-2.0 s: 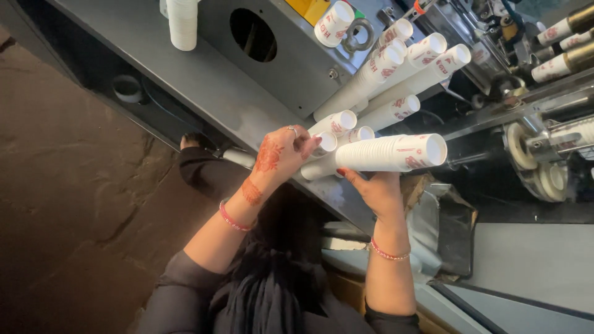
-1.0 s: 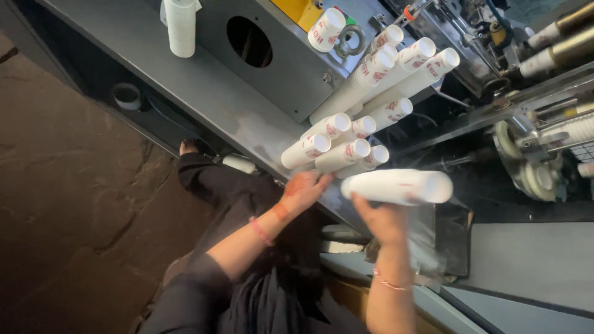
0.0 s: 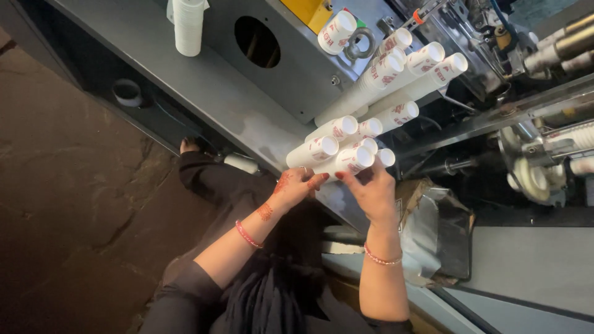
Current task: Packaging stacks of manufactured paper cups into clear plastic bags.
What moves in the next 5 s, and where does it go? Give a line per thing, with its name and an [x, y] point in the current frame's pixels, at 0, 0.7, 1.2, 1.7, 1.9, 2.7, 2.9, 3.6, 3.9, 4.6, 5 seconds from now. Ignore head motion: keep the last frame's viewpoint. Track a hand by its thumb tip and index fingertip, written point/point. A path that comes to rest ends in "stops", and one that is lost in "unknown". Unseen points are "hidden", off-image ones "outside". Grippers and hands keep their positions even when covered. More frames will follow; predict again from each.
stack of white paper cups: [340, 164] [365, 155] stops
short stack of paper cups: hidden [354, 192] [348, 194] [388, 189] [380, 177] [368, 161] [367, 160] [360, 199] [357, 188] stops
stack of white paper cups: [188, 25] [188, 25] [194, 1] [296, 165] [351, 183] [339, 166] [337, 166] [340, 150] stops
left hand: [326, 176]/[316, 188] [308, 169]/[295, 178] [204, 47]/[186, 27] [283, 189]/[274, 162] [321, 199]/[314, 174] [326, 176]/[317, 185] [329, 177]/[322, 187] [204, 101]/[197, 113] [195, 86]/[185, 94] [251, 182]/[247, 176] [246, 193]/[241, 185]
right hand: [340, 173]/[356, 152] [347, 199]/[364, 185] [335, 200]/[353, 187] [363, 196]/[379, 174] [358, 191]/[376, 163] [342, 174]/[359, 154] [342, 173]/[364, 150] [347, 205]/[365, 192] [342, 195]/[364, 187] outside unknown

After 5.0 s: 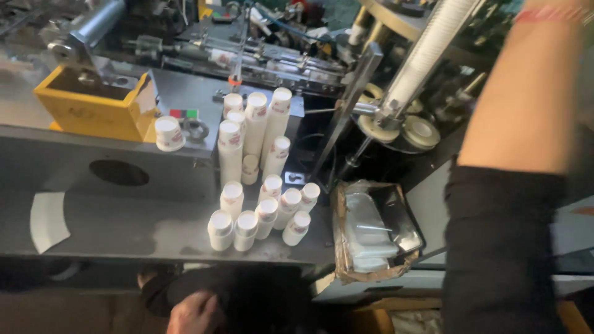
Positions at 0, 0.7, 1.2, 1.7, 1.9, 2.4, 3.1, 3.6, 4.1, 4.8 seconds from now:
short stack of paper cups: [296, 228] [296, 228] [296, 228] [296, 228] [296, 228] [296, 228] [296, 228] [296, 224] [288, 226] [306, 250]
stack of white paper cups: hidden [431, 209] [276, 260] [276, 238] [272, 229] [266, 227] [249, 237] stops
stack of white paper cups: hidden hidden hidden hidden hidden hidden [320, 219] [277, 239] [275, 239] [271, 239]
left hand: [212, 299]/[204, 295] [265, 241]/[263, 246] [226, 263]/[227, 257] [267, 266]/[251, 250] [258, 262]/[245, 254] [251, 249]/[255, 259] [262, 267]/[263, 275] [265, 259]/[268, 266] [274, 251]/[275, 267] [287, 288]/[285, 297]

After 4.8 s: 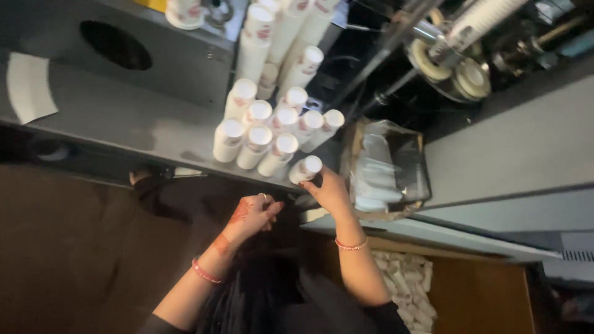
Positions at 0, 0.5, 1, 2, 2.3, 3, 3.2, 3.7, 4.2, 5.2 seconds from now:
stack of white paper cups: [278, 155] [278, 155] [278, 155] [278, 155] [278, 155] [278, 155] [278, 155] [278, 155] [278, 155] [271, 242]
clear plastic bag: hidden [368, 156] [471, 185] [281, 216] [285, 220] [336, 176] [336, 225] [321, 214] [304, 189] [271, 236]
left hand: [281, 202]/[277, 209] [354, 183]/[356, 182] [365, 192]/[372, 181] [261, 187]/[257, 191] [274, 198]/[260, 202] [258, 185]/[260, 189] [267, 191]/[270, 195] [268, 192]/[270, 190] [277, 187]/[279, 186] [277, 194]/[278, 185]
right hand: [305, 182]/[316, 165] [367, 157]/[369, 156] [481, 210]/[483, 205] [303, 204]/[289, 212] [294, 186]/[270, 192] [379, 181]/[376, 174] [410, 204]/[379, 191] [299, 191]/[294, 196] [296, 164]/[295, 168] [287, 195]/[284, 192]

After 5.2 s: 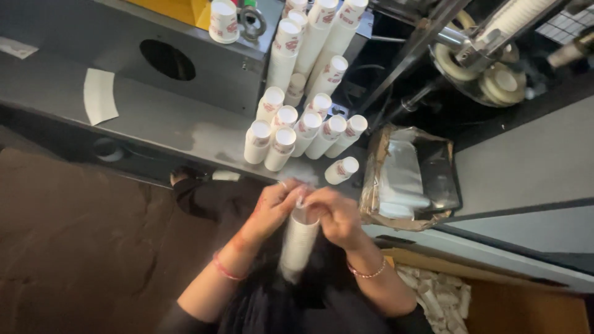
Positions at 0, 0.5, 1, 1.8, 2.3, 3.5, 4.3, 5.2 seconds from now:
stack of white paper cups: [279, 149] [279, 149] [279, 149] [279, 149] [279, 149] [275, 206] [328, 231] hidden
stack of white paper cups: [298, 243] [376, 248] hidden hidden hidden hidden hidden hidden
clear plastic bag: [299, 237] [376, 246] hidden hidden hidden hidden hidden hidden
clear plastic bag: hidden hidden [402, 176] [327, 227] [341, 209] [274, 219] [328, 229] hidden
left hand: [306, 197]/[307, 188] [323, 215]/[320, 212] [317, 205]/[313, 208] [300, 187]/[295, 195] [294, 190]/[298, 183] [263, 184]/[263, 184] [317, 228]/[313, 215] [319, 192]/[319, 185]
right hand: [316, 198]/[313, 194] [381, 242]/[386, 244] [400, 169]/[399, 163] [332, 209]/[326, 206] [326, 207]/[319, 198] [287, 177]/[285, 164] [339, 239]/[346, 232] [378, 194]/[370, 195]

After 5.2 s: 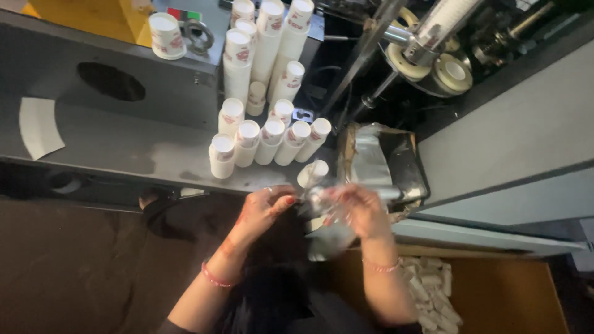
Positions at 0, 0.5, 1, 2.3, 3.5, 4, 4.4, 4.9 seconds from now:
stack of white paper cups: [292, 143] [288, 145] [248, 163] [243, 167] [261, 269] [321, 241] hidden hidden
clear plastic bag: [329, 213] [283, 210] [280, 221] [298, 162] [261, 260] [321, 239] hidden hidden
clear plastic bag: hidden hidden hidden hidden hidden hidden [372, 169] [336, 202]
left hand: [289, 197]/[289, 190] [262, 198]/[261, 202] [268, 216]/[273, 215] [235, 160]/[240, 160] [264, 195]/[264, 185] [299, 230]/[296, 222] [290, 210]/[288, 210] [296, 199]/[298, 188]
right hand: [346, 192]/[338, 194] [286, 134]/[291, 125] [248, 165]/[257, 151] [266, 150]/[264, 147] [261, 248]/[261, 231] [328, 248]/[339, 238] [371, 165]/[374, 157] [358, 197]/[346, 199]

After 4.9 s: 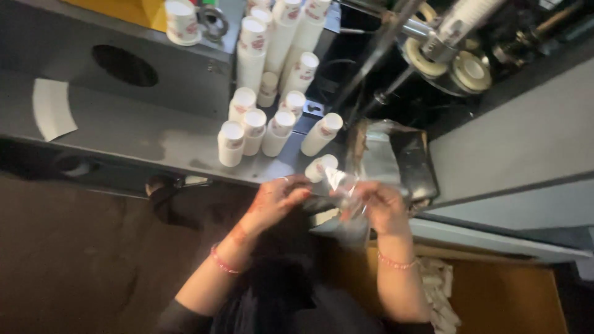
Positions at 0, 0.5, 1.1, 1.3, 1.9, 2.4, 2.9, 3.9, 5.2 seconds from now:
stack of white paper cups: [278, 133] [276, 131] [252, 150] [253, 149] [253, 149] [253, 149] [253, 149] [280, 259] hidden
clear plastic bag: [345, 197] [278, 199] [269, 221] [262, 206] [311, 222] [329, 234] [283, 166] [281, 256] hidden
left hand: [306, 191]/[308, 180] [267, 185]/[259, 190] [264, 228]/[265, 220] [255, 208]/[255, 203] [267, 198]/[274, 187] [264, 202]/[262, 213] [251, 150]/[254, 150] [302, 236]/[303, 221] [284, 222]/[285, 227]
right hand: [368, 193]/[356, 195] [290, 142]/[294, 140] [265, 155]/[271, 144] [273, 220]/[264, 202] [293, 191]/[284, 189] [268, 202]/[273, 201] [283, 133]/[283, 131] [306, 226]/[310, 220] [299, 214]/[299, 207]

